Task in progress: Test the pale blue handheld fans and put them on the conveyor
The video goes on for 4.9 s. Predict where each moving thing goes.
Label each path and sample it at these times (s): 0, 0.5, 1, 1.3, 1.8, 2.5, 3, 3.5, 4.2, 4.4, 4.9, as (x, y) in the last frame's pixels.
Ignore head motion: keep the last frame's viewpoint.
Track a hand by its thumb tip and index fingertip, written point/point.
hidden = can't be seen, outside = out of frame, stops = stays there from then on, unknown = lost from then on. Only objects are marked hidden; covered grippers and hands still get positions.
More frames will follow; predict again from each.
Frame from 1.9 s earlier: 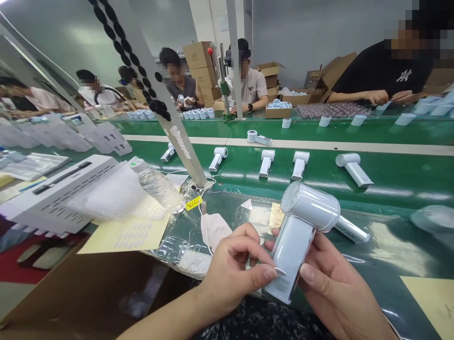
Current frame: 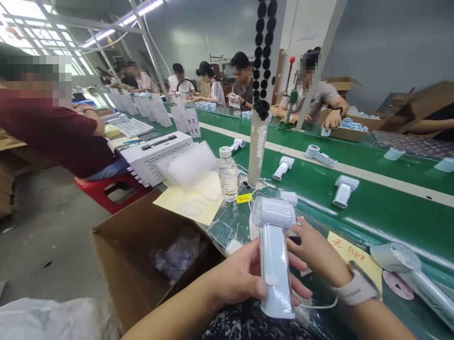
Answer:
pale blue handheld fan: (275, 250) (260, 257) (265, 263) (271, 244) (316, 282) (325, 292) (334, 301) (336, 266) (318, 270) (251, 245) (167, 244)
pale blue handheld fan: (287, 201) hidden hidden hidden (269, 222) stops
pale blue handheld fan: (345, 190) (345, 190) (347, 198) (329, 224) (319, 237) (302, 260) stops
pale blue handheld fan: (283, 167) (283, 167) (283, 167) (283, 167) (283, 167) (283, 167) (283, 167) (283, 167) (283, 167) (283, 167) (318, 181)
bubble wrap pouch: hidden hidden hidden hidden (200, 172) (199, 167) (210, 173) (278, 214) (291, 210) (255, 252) (167, 248)
left hand: (267, 294)/(300, 265) outside/(280, 262) (261, 303)/(280, 271) (261, 242)/(277, 250) (302, 288)/(302, 268) (206, 188)/(207, 190) (208, 175)/(204, 175) (310, 245)/(313, 248) (302, 258)/(322, 249) (242, 210)/(246, 196) (153, 221)/(154, 215)
right hand: (283, 230)/(283, 223) (337, 209)/(337, 208) (326, 208)/(332, 205) (321, 251)/(323, 234) (310, 316)/(291, 293) outside/(306, 305) outside/(313, 313) (334, 293)/(328, 274) (334, 263)/(314, 288) (341, 303)/(275, 284) (299, 194)/(303, 188)

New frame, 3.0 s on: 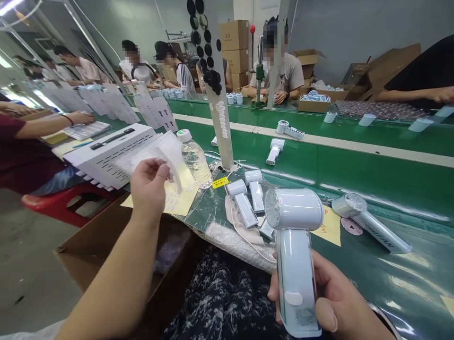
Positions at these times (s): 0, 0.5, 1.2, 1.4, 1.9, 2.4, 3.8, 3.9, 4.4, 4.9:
pale blue handheld fan: (295, 255) (304, 226) (282, 233) (213, 225) (132, 246) hidden hidden hidden hidden hidden
pale blue handheld fan: (267, 228) (267, 228) (267, 228) (267, 228) (267, 228) (272, 211) (217, 213) (218, 211) (228, 221) (204, 228)
pale blue handheld fan: (275, 151) (275, 151) (275, 151) (275, 151) (287, 156) (318, 157) (248, 199) (249, 196) (256, 203) (249, 205)
bubble wrap pouch: (167, 162) (248, 192) (251, 184) (213, 230) (133, 250) hidden hidden hidden hidden hidden
white charging cable: (255, 251) (255, 251) (255, 251) (255, 251) (255, 251) (255, 251) (272, 280) (262, 286) (245, 288) (248, 283)
left hand: (168, 166)/(163, 166) (280, 214)/(283, 216) (262, 226)/(281, 213) (195, 193)/(202, 178) (107, 226)/(109, 219) (270, 220)/(267, 210) (196, 201)/(237, 202) (195, 201)/(235, 205) (211, 214)/(249, 216) (193, 210)/(239, 218)
right hand: (327, 324)/(274, 270) (299, 249)/(296, 235) (289, 223)/(276, 248) (278, 254)/(233, 255) (271, 171)/(275, 164) (332, 166)/(331, 168) (284, 232)/(284, 238) (274, 252)/(268, 250) (256, 252)/(259, 275) (263, 249)/(267, 275)

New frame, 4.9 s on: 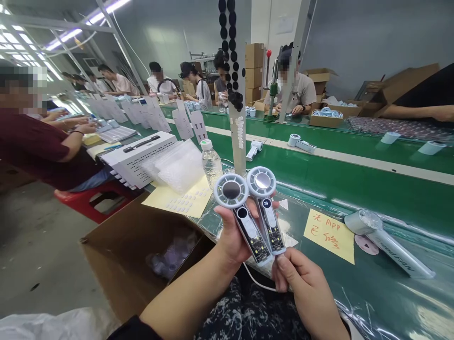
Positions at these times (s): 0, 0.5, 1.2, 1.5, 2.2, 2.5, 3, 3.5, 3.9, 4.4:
pale blue handheld fan: (241, 215) (230, 208) (170, 255) (146, 274) (172, 241) (164, 243) (138, 260) (152, 255) (205, 243) (234, 256)
pale blue handheld fan: (267, 208) (254, 199) (176, 235) (141, 248) (173, 228) (164, 230) (128, 246) (149, 243) (213, 236) (250, 223)
clear plastic bottle: (211, 164) (211, 164) (211, 164) (214, 172) (257, 282) (253, 273) (216, 175) (219, 171) stops
white charging cable: (259, 284) (267, 287) (272, 286) (272, 286) (272, 286) (272, 286) (272, 286) (272, 286) (272, 286) hidden
pale pink cloth: (230, 221) (230, 221) (230, 221) (230, 221) (230, 221) (230, 221) (230, 221) (222, 224) (237, 229) (221, 261)
left hand: (218, 208)/(255, 220) (208, 203)/(242, 212) (157, 270)/(195, 260) (136, 292)/(175, 273) (163, 246)/(192, 237) (155, 247)/(186, 239) (127, 264)/(164, 252) (129, 251)/(174, 240) (184, 223)/(221, 243) (215, 229)/(258, 244)
right hand: (275, 253)/(277, 280) (277, 266)/(276, 287) (210, 185)/(222, 159) (200, 179)/(212, 163) (255, 251)/(242, 282) (247, 239)/(238, 265) (203, 177)/(220, 164) (251, 222)/(247, 224) (267, 230)/(267, 233) (244, 263)/(238, 269)

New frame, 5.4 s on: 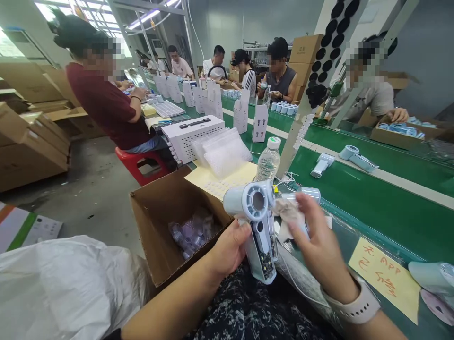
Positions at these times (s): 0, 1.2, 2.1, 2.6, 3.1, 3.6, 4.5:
pale blue handheld fan: (255, 227) (334, 241) (326, 244) (322, 242) (320, 242) (329, 255) (331, 263)
pale blue handheld fan: (271, 222) (391, 275) (381, 278) (380, 276) (383, 276) (392, 281) (387, 287)
pale pink cloth: (291, 212) (330, 214) stops
left hand: (250, 223)/(266, 224) (356, 270)/(341, 242) (345, 275)/(338, 267) (340, 258)/(330, 254) (337, 258)/(323, 239) (332, 249)/(324, 241) (333, 243)/(337, 258)
right hand: (287, 216)/(291, 192) (386, 291)/(373, 271) (385, 285)/(357, 272) (383, 282)/(358, 269) (385, 283)/(358, 277) (407, 283)/(365, 278) (410, 290)/(379, 280)

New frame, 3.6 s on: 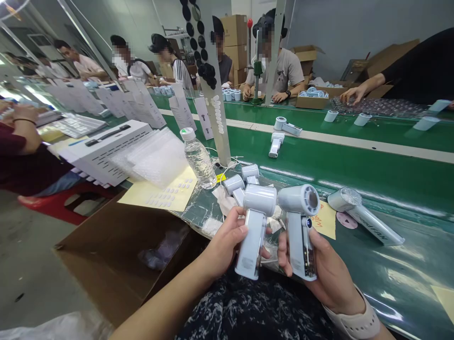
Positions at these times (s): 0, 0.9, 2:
pale blue handheld fan: (254, 230) (257, 236) (270, 245)
pale blue handheld fan: (300, 230) (295, 237) (312, 247)
left hand: (251, 225)/(253, 217) (253, 218)/(266, 228) (268, 243)/(271, 223)
right hand: (308, 226)/(285, 235) (309, 231)/(289, 234) (319, 224)/(303, 215)

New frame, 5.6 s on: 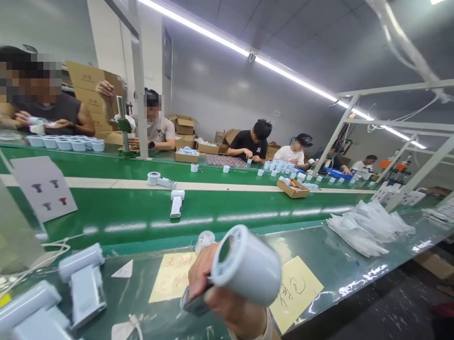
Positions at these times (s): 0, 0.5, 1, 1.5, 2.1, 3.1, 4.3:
pale blue handheld fan: (34, 316) (34, 316) (34, 316) (33, 333) outside outside hidden
pale blue handheld fan: (177, 203) (177, 203) (177, 203) (177, 203) (171, 209) (100, 311) (99, 309)

